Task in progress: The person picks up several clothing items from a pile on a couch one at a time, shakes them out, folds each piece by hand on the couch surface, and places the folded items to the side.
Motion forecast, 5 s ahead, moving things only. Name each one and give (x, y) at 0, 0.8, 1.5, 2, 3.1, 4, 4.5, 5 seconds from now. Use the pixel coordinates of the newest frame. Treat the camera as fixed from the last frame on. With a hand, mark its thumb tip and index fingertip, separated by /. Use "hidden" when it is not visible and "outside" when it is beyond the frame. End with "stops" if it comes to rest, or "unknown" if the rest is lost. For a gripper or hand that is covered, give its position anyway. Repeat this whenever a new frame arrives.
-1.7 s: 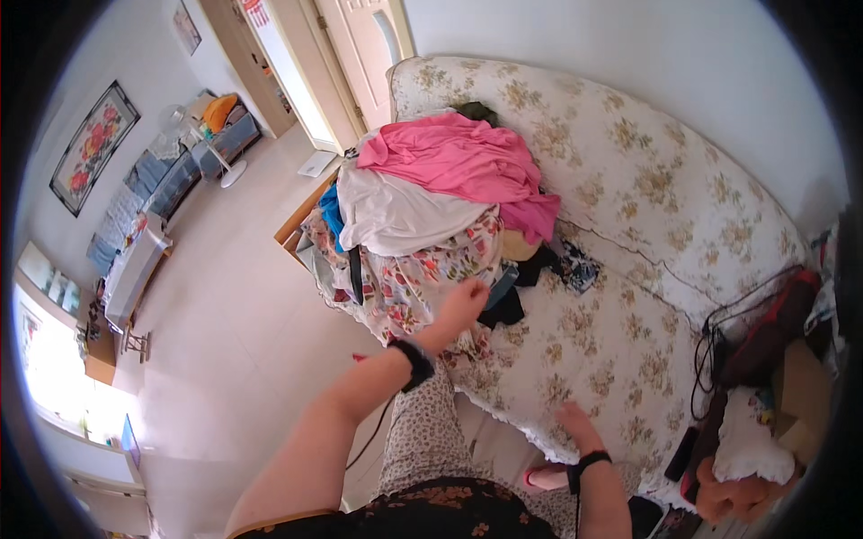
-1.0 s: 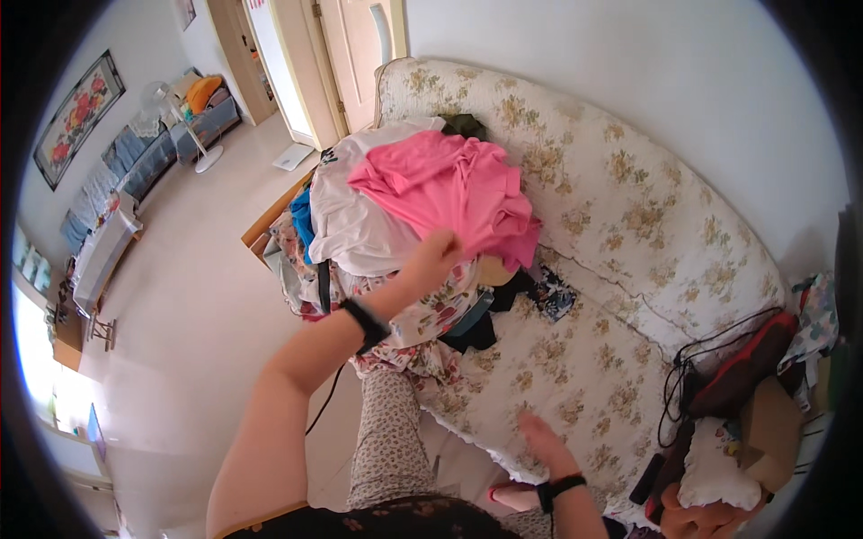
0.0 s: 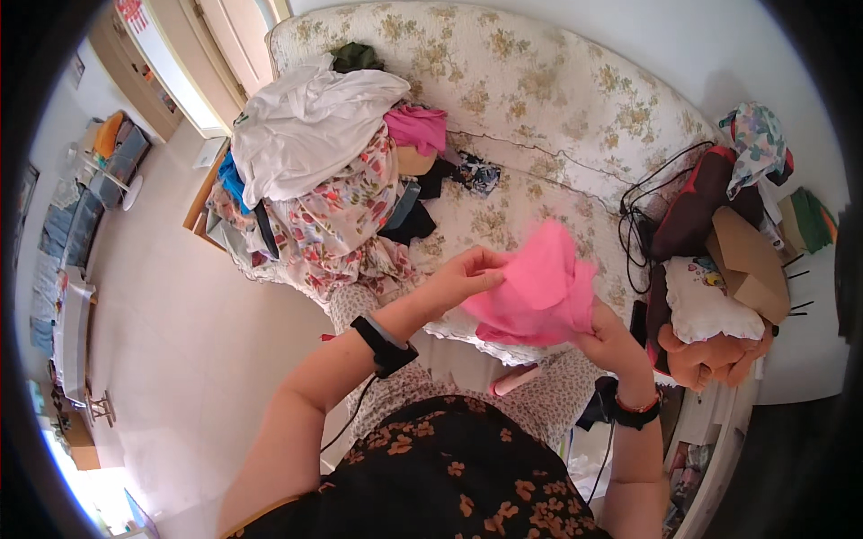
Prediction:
bright pink buttoned top: (537, 290) (529, 316) (536, 302) (578, 283) (602, 262) (532, 233) (553, 240) (568, 227)
left hand: (501, 274)/(507, 263) (489, 290)/(495, 278) (498, 342)/(506, 331) (489, 320)/(496, 308) (498, 258)/(521, 267) (382, 101)/(402, 77) (416, 133)/(425, 93) (340, 87)/(351, 86)
right hand: (572, 334)/(556, 315) (609, 302)/(607, 293) (633, 245)/(613, 238) (717, 219)/(690, 194) (810, 189)/(770, 148) (723, 224)/(699, 198) (700, 228)/(690, 194) (764, 245)/(748, 218)

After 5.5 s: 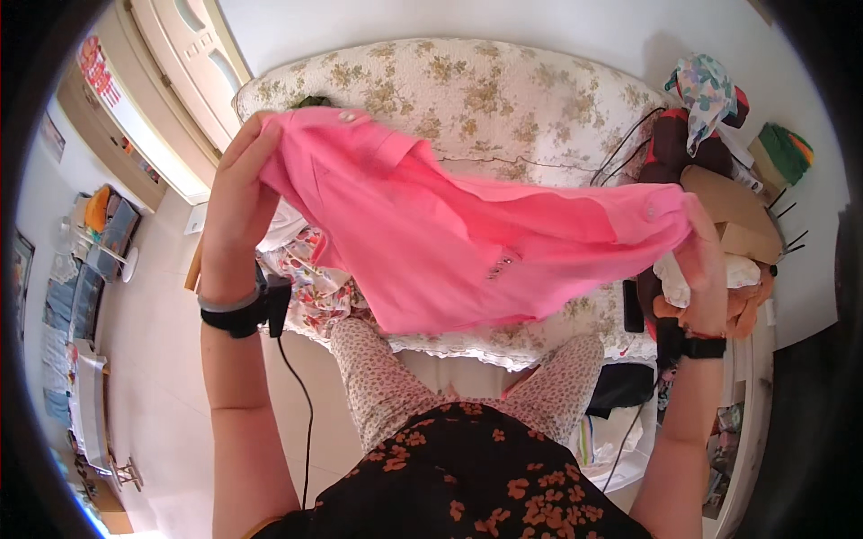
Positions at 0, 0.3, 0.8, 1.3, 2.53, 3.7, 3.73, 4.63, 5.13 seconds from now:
bright pink buttoned top: (465, 240) (450, 244) (456, 238) (484, 263) (506, 262) (578, 168) (571, 183) (508, 268) (503, 270)
left hand: (273, 121)/(291, 118) (374, 83)/(391, 93) (443, 91)/(454, 103) (353, 134)/(368, 137) (507, 216)/(512, 190) (480, 100)/(481, 100) (470, 133)/(475, 129) (477, 276)/(478, 262) (454, 317)/(466, 305)
right hand: (692, 199)/(678, 188) (584, 265)/(579, 254) (488, 322)/(485, 282) (594, 256)/(582, 257) (555, 250)/(546, 233) (646, 194)/(656, 176) (634, 222)/(645, 205) (531, 292)/(537, 283) (512, 331)/(508, 313)

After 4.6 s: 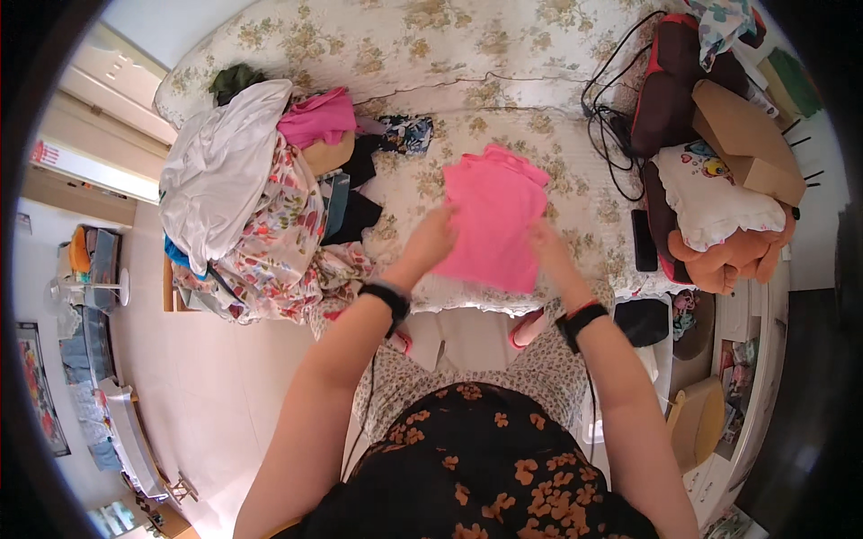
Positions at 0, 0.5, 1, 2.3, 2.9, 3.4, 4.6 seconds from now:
bright pink buttoned top: (492, 218) (489, 215) (486, 251) (531, 260) (663, 364) (637, 367) (637, 367)
white printed T-shirt: (220, 168) (220, 168) (220, 168) (220, 168) (220, 168) (220, 168) (265, 182)
left hand: (457, 228)/(456, 209) (440, 273)/(452, 256) (442, 250)/(448, 243) (530, 308)/(539, 295) (396, 280)/(403, 271) (372, 277)/(379, 269) (360, 253)/(350, 247)
right hand: (526, 236)/(532, 223) (509, 279)/(502, 258) (515, 280)/(513, 275) (541, 271)/(533, 267) (675, 387)/(680, 384) (581, 260)/(577, 254) (405, 213)/(383, 221)

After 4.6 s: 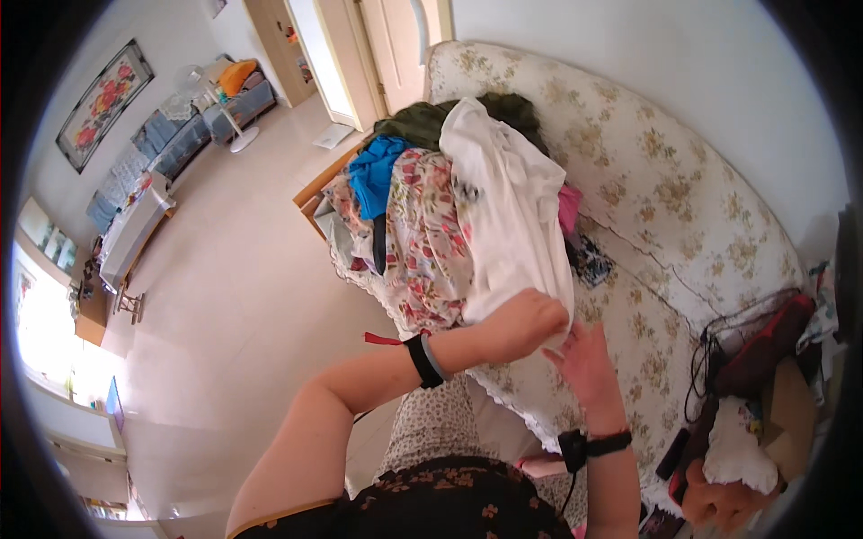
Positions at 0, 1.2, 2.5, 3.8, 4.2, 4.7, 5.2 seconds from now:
white printed T-shirt: (510, 216) (623, 360) (594, 386) (569, 352) (566, 323) (551, 335) (549, 337)
left hand: (556, 333)/(556, 324) (556, 297)/(569, 284) (542, 347)/(561, 329) (637, 312)/(657, 306) (606, 223)/(616, 219) (495, 186)/(504, 188) (485, 193)/(493, 188)
right hand: (586, 328)/(563, 319) (697, 393)/(723, 347) (669, 390)/(679, 346) (593, 407)/(608, 384) (603, 393)/(600, 385) (650, 406)/(650, 399) (651, 412)/(645, 406)

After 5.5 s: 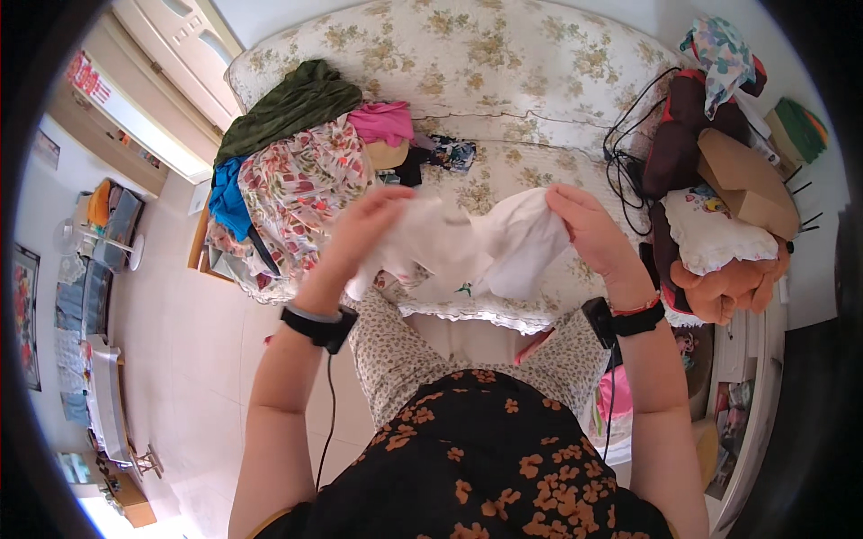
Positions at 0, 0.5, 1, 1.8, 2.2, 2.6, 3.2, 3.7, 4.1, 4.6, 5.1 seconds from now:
white printed T-shirt: (465, 245) (489, 252) (476, 263) (508, 81) (512, 72) (513, 200) (490, 253) (534, 280) (540, 249) (541, 231) (608, 108)
left hand: (401, 207)/(411, 199) (444, 210)/(462, 205) (477, 231)/(490, 205) outside outside (414, 121)/(424, 131) (520, 296)/(529, 254) (533, 257)/(524, 240) (567, 216)/(557, 193) (513, 179)/(510, 154) outside
right hand: (551, 195)/(540, 204) (541, 205)/(530, 205) (518, 241)/(521, 234) (763, 35)/(751, 25) unknown

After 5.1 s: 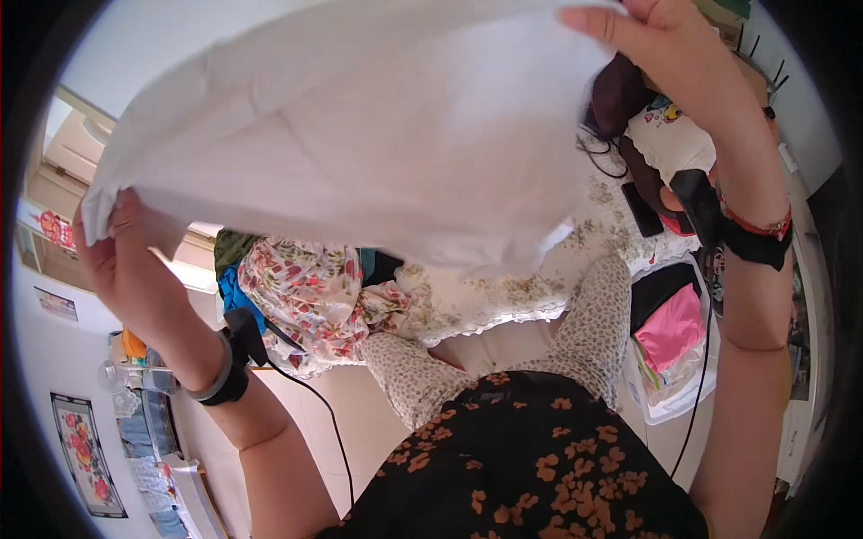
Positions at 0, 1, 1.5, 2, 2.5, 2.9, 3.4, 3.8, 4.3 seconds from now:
white printed T-shirt: (391, 135) (412, 132) (489, 250) (497, 229) (510, 211) (510, 211) (497, 251) (499, 236) (500, 238)
left hand: (118, 192)/(105, 185) (235, 214)/(226, 194) (411, 348)/(419, 342) (433, 334)/(430, 323) (478, 224)/(470, 211) (466, 279)/(475, 261) (463, 312)/(466, 308) (496, 291)/(504, 264) (480, 289)/(489, 270)
right hand: (576, 24)/(563, 14) (623, 59)/(604, 36) (564, 300)/(559, 296) (496, 300)/(486, 278) (508, 280)/(510, 285) (515, 275)/(524, 275) (517, 316)/(513, 310) (520, 260)/(521, 252) (523, 286)/(514, 267)

